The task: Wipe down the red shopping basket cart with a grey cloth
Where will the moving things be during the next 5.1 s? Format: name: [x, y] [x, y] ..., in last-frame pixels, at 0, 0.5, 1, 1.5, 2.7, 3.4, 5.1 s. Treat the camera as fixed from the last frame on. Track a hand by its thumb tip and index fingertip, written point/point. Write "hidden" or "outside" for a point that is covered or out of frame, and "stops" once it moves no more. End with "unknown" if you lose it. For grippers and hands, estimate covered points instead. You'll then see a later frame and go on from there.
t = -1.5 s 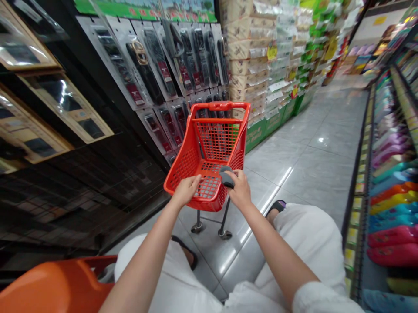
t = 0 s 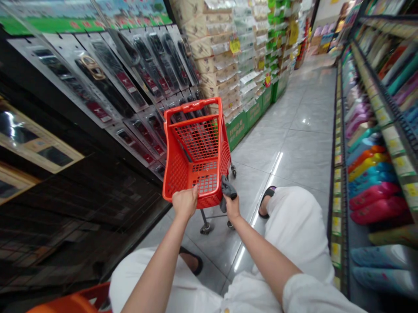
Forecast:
grey cloth: [227, 190] [229, 195] [221, 185] [236, 174] [242, 185] [245, 184] [254, 167]
left hand: [197, 186]/[192, 198] [196, 185]/[191, 196] [201, 183]/[194, 196] [218, 200]/[211, 201] [217, 189]/[205, 199] [217, 188]/[206, 197] [231, 180]/[224, 192]
right hand: [224, 192]/[225, 184] [224, 193]/[223, 192] [219, 194]/[218, 182] [234, 175]/[233, 169] [239, 182]/[240, 180] [244, 179]/[244, 178] [253, 166]/[254, 162]

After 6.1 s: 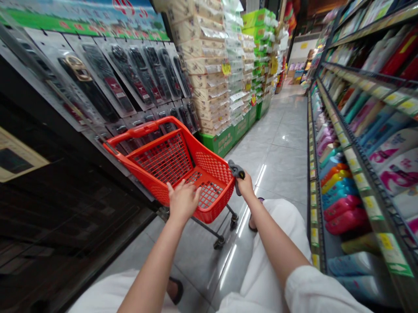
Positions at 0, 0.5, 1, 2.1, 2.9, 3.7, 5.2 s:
red shopping basket cart: [179, 169] [176, 170] [176, 171] [182, 174] [152, 187] [143, 200] [143, 202]
grey cloth: [236, 172] [232, 173] [234, 176] [245, 169] [222, 182] [224, 184] [222, 190]
left hand: [203, 189]/[202, 194] [194, 194]/[191, 207] [197, 191]/[197, 201] [219, 194]/[216, 202] [200, 202]/[199, 212] [215, 210]/[211, 212] [213, 203]/[212, 206]
right hand: [236, 175]/[233, 167] [238, 183]/[229, 171] [238, 188]/[228, 174] [248, 174]/[241, 169] [227, 189]/[218, 181] [220, 187]/[219, 184] [217, 190]/[214, 188]

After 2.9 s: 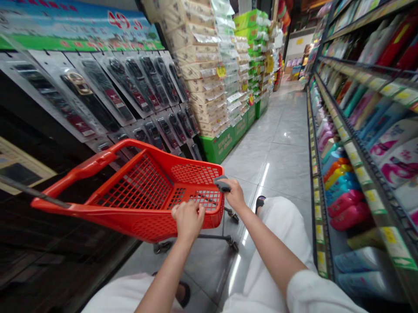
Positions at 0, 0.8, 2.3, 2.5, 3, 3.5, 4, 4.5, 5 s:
red shopping basket cart: [153, 193] [145, 206] [145, 207] [146, 207] [147, 207] [155, 208] [162, 193] [159, 194] [158, 194]
grey cloth: [222, 183] [224, 186] [223, 192] [220, 176] [227, 179] [235, 182] [240, 174] [232, 177] [230, 181]
left hand: [201, 205]/[200, 214] [216, 212]/[212, 215] [214, 205]/[213, 208] [215, 205]/[214, 207] [218, 206]/[217, 213] [233, 204]/[230, 208] [236, 190]/[234, 195] [212, 199]/[206, 207] [208, 202]/[203, 213]
right hand: [227, 191]/[218, 183] [220, 189]/[219, 186] [218, 192]/[215, 190] [217, 180]/[215, 180] unknown

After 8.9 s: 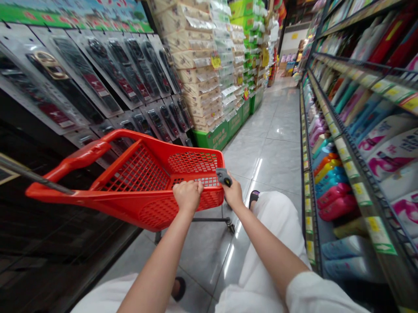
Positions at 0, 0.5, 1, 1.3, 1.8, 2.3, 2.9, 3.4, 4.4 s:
red shopping basket cart: [150, 180] [151, 180] [152, 182] [153, 183] [150, 184] [142, 194] [141, 194] [143, 193] [145, 191]
grey cloth: [223, 177] [231, 169] [235, 171] [240, 179] [238, 177] [224, 172] [231, 167] [226, 177] [230, 182]
left hand: [199, 181]/[197, 190] [200, 180]/[197, 187] [207, 178]/[203, 185] [214, 178]/[209, 181] [180, 185]/[171, 193] [185, 187]/[177, 195] [184, 187]/[177, 196] [188, 185]/[181, 196] [189, 182]/[183, 193]
right hand: [220, 183]/[219, 174] [229, 170]/[230, 167] [232, 171]/[232, 168] [237, 174]/[238, 170] [236, 172]/[237, 169] [227, 182]/[220, 166] [230, 176]/[228, 166] [224, 180]/[224, 172] [227, 182]/[227, 179]

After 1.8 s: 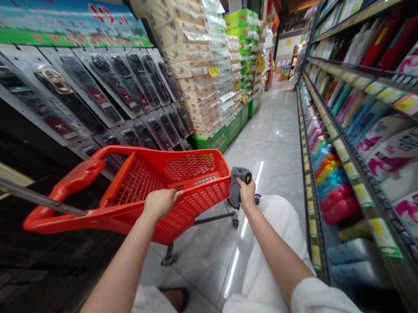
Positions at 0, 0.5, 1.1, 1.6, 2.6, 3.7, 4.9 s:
red shopping basket cart: [152, 191] [143, 202] [143, 202] [144, 201] stops
grey cloth: [238, 182] [224, 176] [231, 172] [227, 182] [231, 186] [232, 187] [223, 196]
left hand: [181, 192]/[172, 200] [186, 193]/[178, 202] [185, 194]/[178, 203] [188, 192]/[182, 202] [190, 189]/[184, 199] [191, 188]/[185, 197] [192, 187]/[186, 196]
right hand: [236, 177]/[237, 173] [227, 187]/[220, 171] [230, 181]/[228, 171] [225, 185]/[225, 177] [228, 187]/[228, 184] [230, 187]/[230, 184] [224, 190]/[224, 190]

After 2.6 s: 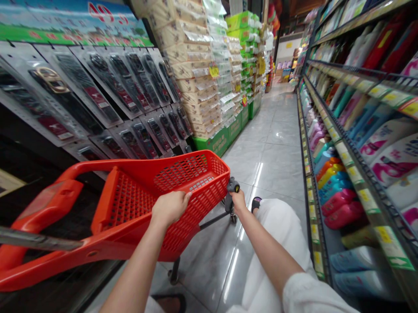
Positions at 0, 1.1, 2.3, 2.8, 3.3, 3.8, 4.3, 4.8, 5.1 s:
red shopping basket cart: [144, 203] [143, 204] [143, 203] [152, 198] [155, 195] [153, 196] [151, 203] stops
grey cloth: [232, 190] [232, 190] [223, 200] [227, 191] [223, 181] [219, 165] [216, 172] [226, 168] [232, 167]
left hand: [189, 193]/[183, 203] [190, 192]/[184, 201] [192, 191]/[185, 200] [199, 185]/[192, 191] [176, 193]/[175, 198] [178, 192]/[178, 197] [175, 199]/[176, 202] stops
right hand: [229, 190]/[229, 187] [230, 191]/[230, 187] [224, 193]/[224, 193] [225, 187]/[225, 186] [220, 179]/[222, 177] [215, 171]/[215, 162] [216, 178]/[211, 169] [228, 175]/[225, 164] [232, 170]/[228, 163]

